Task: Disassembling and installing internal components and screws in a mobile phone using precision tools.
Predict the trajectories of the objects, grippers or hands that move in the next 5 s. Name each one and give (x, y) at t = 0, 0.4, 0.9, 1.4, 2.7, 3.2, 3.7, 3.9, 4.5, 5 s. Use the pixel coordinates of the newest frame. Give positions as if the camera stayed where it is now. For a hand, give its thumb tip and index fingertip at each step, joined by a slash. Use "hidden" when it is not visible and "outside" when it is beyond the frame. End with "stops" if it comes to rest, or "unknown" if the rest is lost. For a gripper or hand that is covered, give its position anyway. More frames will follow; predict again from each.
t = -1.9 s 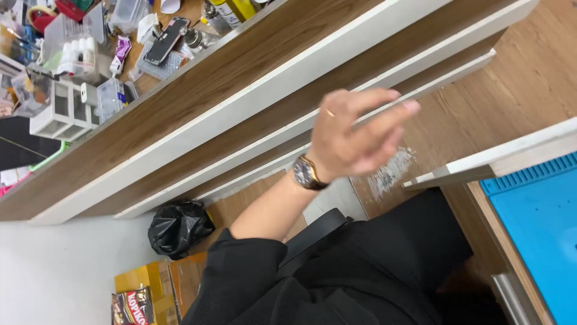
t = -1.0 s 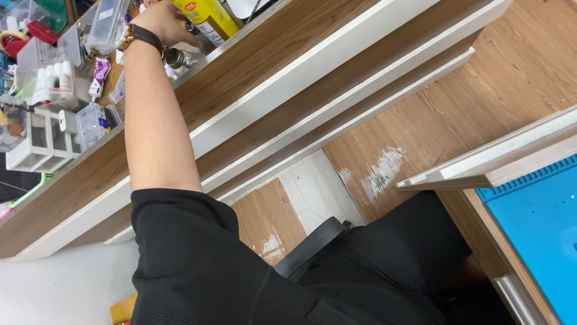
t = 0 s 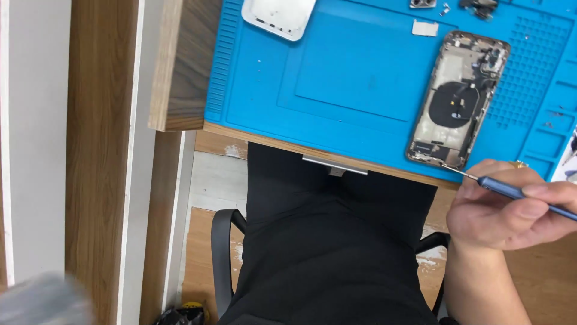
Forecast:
clear plastic cup of small metal parts: (45, 304) (314, 140) (311, 174) (246, 210) (314, 145) (345, 126) (347, 122) (347, 122) (347, 122) (339, 122)
blue precision screwdriver: (514, 192) (538, 190) (447, 138) (349, 181) hidden (478, 205) (440, 191) (446, 192) (463, 208) (407, 168)
left hand: (143, 295)/(128, 242) (322, 167)/(347, 119) (331, 198)/(330, 140) (260, 231)/(235, 173) (333, 165)/(303, 108) (341, 139)/(335, 98) (321, 107)/(329, 102) (327, 107)/(340, 95) (308, 124)/(315, 123) (307, 134)/(315, 95)
right hand: (532, 205)/(529, 191) (558, 198)/(552, 188) (429, 148)/(422, 142) (355, 165)/(333, 162) unknown

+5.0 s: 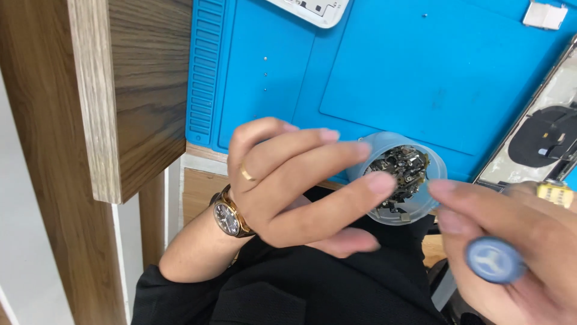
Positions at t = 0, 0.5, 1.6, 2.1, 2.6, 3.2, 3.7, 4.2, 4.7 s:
clear plastic cup of small metal parts: (398, 178) (384, 173) (388, 148) (390, 130) (406, 166) (408, 173) (390, 169) (401, 170) (415, 189)
blue precision screwdriver: (496, 260) (440, 221) hidden hidden (458, 205) (460, 241) (475, 239) (495, 212) (528, 174)
small black cutting disc: hidden hidden hidden hidden hidden hidden hidden (426, 192) (443, 180)
left hand: (368, 254)/(384, 179) (387, 206)/(295, 225) (337, 211)/(360, 127) (354, 175)/(343, 81) (387, 155)/(394, 161) (404, 168)/(407, 172) (369, 173)/(379, 169) (380, 182)/(382, 154) (429, 226)/(415, 199)
right hand: (470, 212)/(443, 200) (391, 195)/(414, 145) (403, 229)/(404, 173) (404, 239)/(406, 185) (406, 238)/(414, 200) (446, 227)/(411, 179) (422, 232)/(414, 193) (430, 209)/(441, 175) (452, 170)/(449, 159)

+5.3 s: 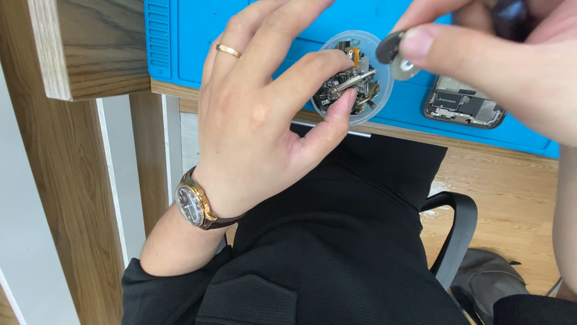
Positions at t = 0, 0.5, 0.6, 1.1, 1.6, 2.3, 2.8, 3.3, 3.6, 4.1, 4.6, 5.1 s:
blue precision screwdriver: (511, 18) (487, 39) (476, 38) (392, 153) (452, 133) (456, 100) (458, 111) (466, 90) (447, 103) (470, 233) (428, 147) outside
small black cutting disc: (390, 47) (366, 68) (359, 62) (323, 58) (365, 93) (351, 79) (367, 95) (359, 95) (322, 114) (343, 152) (305, 103) (490, 157)
small grey metal disc: (405, 68) (369, 90) (364, 86) (362, 82) (365, 78) (373, 86) (365, 79) (363, 80) (363, 81) (368, 61) stops
left hand: (350, 83)/(345, 66) (354, 65)/(351, 66) (344, 54)/(342, 68) (297, 57)/(302, 65) (328, 82)/(338, 92) (307, 68)/(319, 79) (346, 74)/(352, 74) (328, 78)/(341, 83) (283, 80)/(330, 93) (329, 146)/(355, 130) (303, 98)/(313, 95) (482, 226)/(475, 155)
right hand: (405, 43)/(412, 34) (401, 59)/(409, 36) (393, 65)/(403, 42) (367, 115)/(364, 84) (349, 137)/(382, 65) (370, 85)/(369, 72) (372, 95)/(371, 66) (373, 78)/(380, 70) (379, 74)/(378, 79) (364, 197)/(366, 142) (411, 100)/(398, 89) outside

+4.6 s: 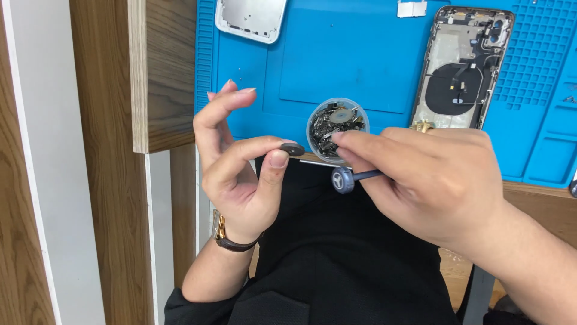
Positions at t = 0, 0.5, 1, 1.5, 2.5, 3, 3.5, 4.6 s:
clear plastic cup of small metal parts: (338, 129) (338, 129) (338, 129) (338, 129) (338, 129) (427, 62) outside outside
blue precision screwdriver: (368, 174) (517, 229) outside outside outside outside outside outside
small black cutting disc: (291, 149) (423, 181) (565, 164) (565, 164) (547, 188) (547, 169) outside outside
left hand: (278, 148)/(289, 145) (395, 222)/(391, 178) (559, 280)/(561, 258) outside (405, 179)/(370, 102) (479, 109)/outside outside outside
right hand: (354, 145)/(344, 138) (474, 195)/(474, 178) outside outside outside/(570, 196) outside outside outside

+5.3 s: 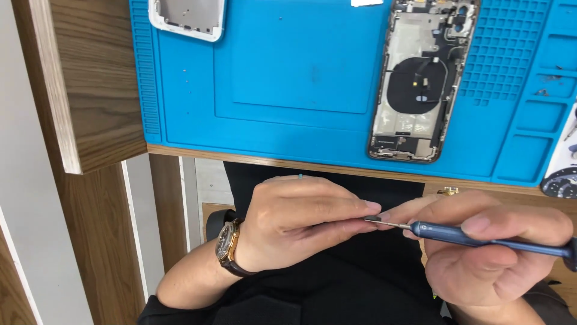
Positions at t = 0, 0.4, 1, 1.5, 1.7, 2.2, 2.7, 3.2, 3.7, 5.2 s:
blue precision screwdriver: (469, 237) (438, 223) (457, 179) (450, 172) (458, 174) (481, 177) (471, 180) (463, 175) (460, 185) (389, 168)
small black cutting disc: (372, 218) (338, 197) (330, 132) (326, 132) (324, 132) (322, 137) stops
left hand: (370, 228)/(374, 207) (337, 206)/(339, 188) (341, 141)/(331, 106) (336, 135)/(333, 122) (339, 139)/(337, 129) (366, 120)/(367, 135) (244, 101)/(243, 104) (181, 97)/(190, 89) (165, 125)/(211, 97) (147, 142)/(188, 115)
right hand: (501, 255)/(480, 219) (473, 241)/(448, 207) (433, 176)/(435, 167) (423, 166)/(426, 160) (432, 170)/(444, 160) (513, 188)/(501, 167) (486, 220)/(457, 191) (478, 214)/(463, 179) (443, 211)/(435, 186) (391, 188)/(440, 190)

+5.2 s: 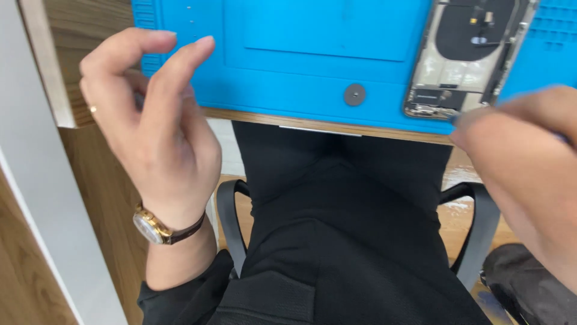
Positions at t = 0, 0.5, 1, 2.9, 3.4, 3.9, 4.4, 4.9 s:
blue precision screwdriver: (458, 120) outside (472, 129) hidden hidden (515, 143) (507, 129) (501, 129)
left hand: (155, 76)/(206, 37) (178, 115)/(231, 111) (272, 131)/(307, 121) (204, 90)/(198, 58) (224, 87)/(219, 52) (253, 99)/(256, 69) (279, 104)/(291, 78) (269, 97)/(283, 75)
right hand: (460, 144)/(531, 146) (519, 139)/(457, 113) (489, 166)/(486, 136) unknown

